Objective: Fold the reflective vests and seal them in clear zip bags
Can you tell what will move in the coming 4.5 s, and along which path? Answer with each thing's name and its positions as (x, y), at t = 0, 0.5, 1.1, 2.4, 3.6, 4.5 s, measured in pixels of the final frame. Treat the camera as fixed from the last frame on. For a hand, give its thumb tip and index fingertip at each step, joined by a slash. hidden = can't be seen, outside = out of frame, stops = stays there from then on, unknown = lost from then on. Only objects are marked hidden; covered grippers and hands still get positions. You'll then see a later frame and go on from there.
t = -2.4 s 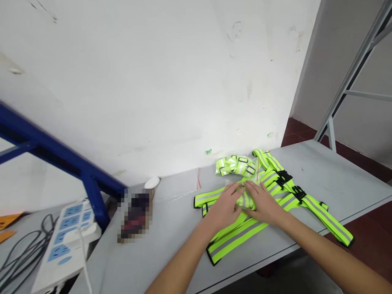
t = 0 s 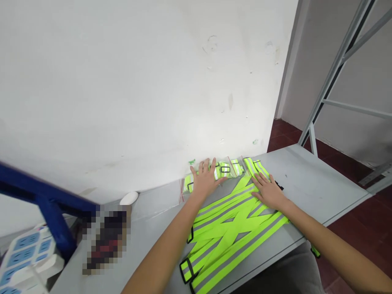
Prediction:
folded reflective vest in clear zip bag: (207, 176) (214, 180) stops
neon reflective strap vest: (242, 226) (248, 217) (254, 214) (247, 209) (245, 211) (243, 212)
left hand: (226, 175)/(216, 158) (254, 204)/(249, 186) (262, 191)/(260, 177) (268, 183)/(273, 176) (269, 188)/(272, 183) (268, 194)/(271, 184)
right hand: (252, 193)/(252, 178) (277, 193)/(275, 177) (290, 207)/(288, 194) (285, 184)/(286, 190) (284, 194)/(288, 201) (284, 191)/(287, 199)

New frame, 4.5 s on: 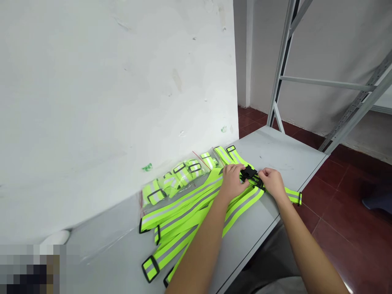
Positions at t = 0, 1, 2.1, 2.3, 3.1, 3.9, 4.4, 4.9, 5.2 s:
neon reflective strap vest: (220, 207) (225, 202) (225, 206) (230, 208) (226, 206) (232, 196) (232, 188) (233, 196) (234, 196)
left hand: (246, 180)/(246, 169) (243, 172)/(247, 175) (254, 179)/(258, 175) (231, 184)/(231, 166) (196, 178)/(188, 159) (236, 150)/(232, 148) (235, 134)/(227, 127) (256, 149)/(246, 152) (257, 176)/(264, 162)
right hand: (260, 172)/(264, 179) (265, 171)/(268, 168) (263, 166)/(266, 170) (261, 170)/(264, 175) (257, 175)/(258, 178) (286, 188)/(288, 187) (289, 175)/(287, 171) (274, 170)/(274, 168) (291, 182)/(287, 180)

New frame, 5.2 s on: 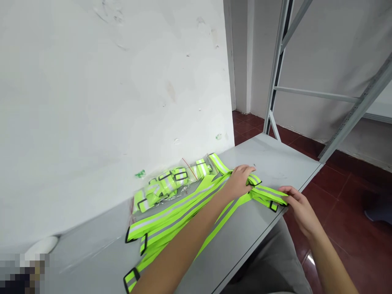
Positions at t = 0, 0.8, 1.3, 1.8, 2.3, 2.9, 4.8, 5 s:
neon reflective strap vest: (224, 206) (218, 208) (209, 213) (211, 212) (212, 221) (213, 216) (181, 231) (181, 236)
left hand: (249, 185)/(256, 171) (212, 231)/(217, 211) (185, 244)/(191, 226) (189, 250)/(192, 228) (168, 264)/(179, 252) (238, 237)/(243, 215) (126, 211)/(134, 220) (126, 218)/(135, 223)
right hand: (280, 194)/(278, 191) (242, 183)/(246, 174) (239, 178)/(238, 172) (249, 189)/(247, 175) (253, 144)/(249, 151) (233, 163)/(237, 158) (200, 208)/(206, 196) (209, 229)/(198, 205)

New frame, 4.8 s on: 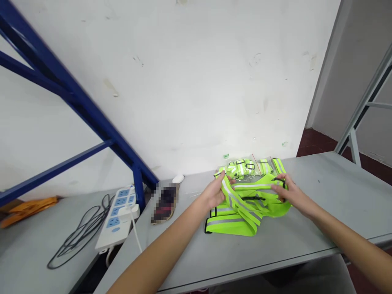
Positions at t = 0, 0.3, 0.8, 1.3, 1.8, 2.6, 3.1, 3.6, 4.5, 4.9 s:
neon reflective strap vest: (254, 198) (252, 201) (242, 208) (241, 197) (251, 197) (235, 203) (236, 212) (235, 211) (239, 204) (240, 205)
neon reflective strap vest: (230, 222) (230, 222) (230, 222) (230, 222) (230, 222) (230, 222) (270, 186) (290, 174) (295, 172) (295, 172)
right hand: (273, 186)/(274, 182) (276, 206)/(266, 186) (251, 209)/(248, 190) (251, 186)/(240, 182) (263, 184)/(253, 177) (255, 210)/(242, 210) (279, 208)/(279, 184) (313, 177)/(306, 169) (283, 191)/(279, 183) (283, 189)/(286, 189)

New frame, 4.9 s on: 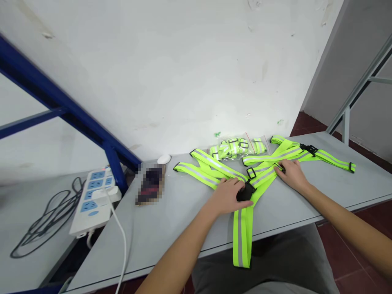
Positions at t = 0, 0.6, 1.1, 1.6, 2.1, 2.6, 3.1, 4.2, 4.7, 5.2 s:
neon reflective strap vest: (233, 185) (238, 183) (237, 177) (241, 178) (241, 172) (239, 171) (240, 176) (261, 178) (250, 176) (251, 177)
left hand: (252, 203)/(244, 192) (255, 203)/(253, 187) (251, 193)/(250, 178) (256, 216)/(269, 210) (277, 204)/(290, 196) (271, 219)/(279, 198) (263, 198)/(269, 194) (248, 189)/(246, 172) (227, 178)/(231, 168) (294, 192)/(294, 179)
right hand: (276, 168)/(278, 169) (281, 161)/(281, 161) (284, 157)/(282, 158) (270, 139)/(274, 137) (260, 135)/(263, 135) (263, 152)/(261, 146) (270, 164)/(269, 161) (280, 127)/(281, 128) (289, 166)/(285, 160) (300, 186)/(296, 178)

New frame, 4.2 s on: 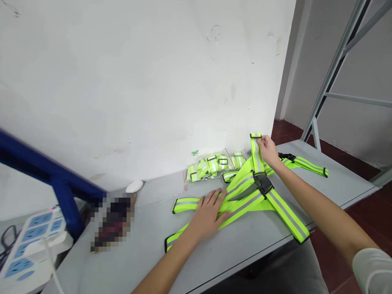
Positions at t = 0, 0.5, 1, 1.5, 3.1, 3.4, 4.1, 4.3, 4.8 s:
neon reflective strap vest: (242, 196) (231, 196) (232, 195) (231, 201) (226, 205) (225, 205) stops
left hand: (229, 211)/(227, 191) (206, 200)/(211, 188) (276, 207)/(276, 192) (267, 201)/(273, 205) (269, 221)/(270, 208) (270, 224)/(272, 209) (265, 216)/(272, 206) (266, 220)/(271, 203) (273, 224)/(272, 198)
right hand: (256, 140)/(257, 142) (268, 180)/(264, 173) (282, 200)/(277, 190) (290, 195)/(276, 187) (254, 177)/(267, 178) (253, 173)/(258, 172) (272, 219)/(264, 208) (272, 224)/(265, 216) (275, 212)/(263, 208)

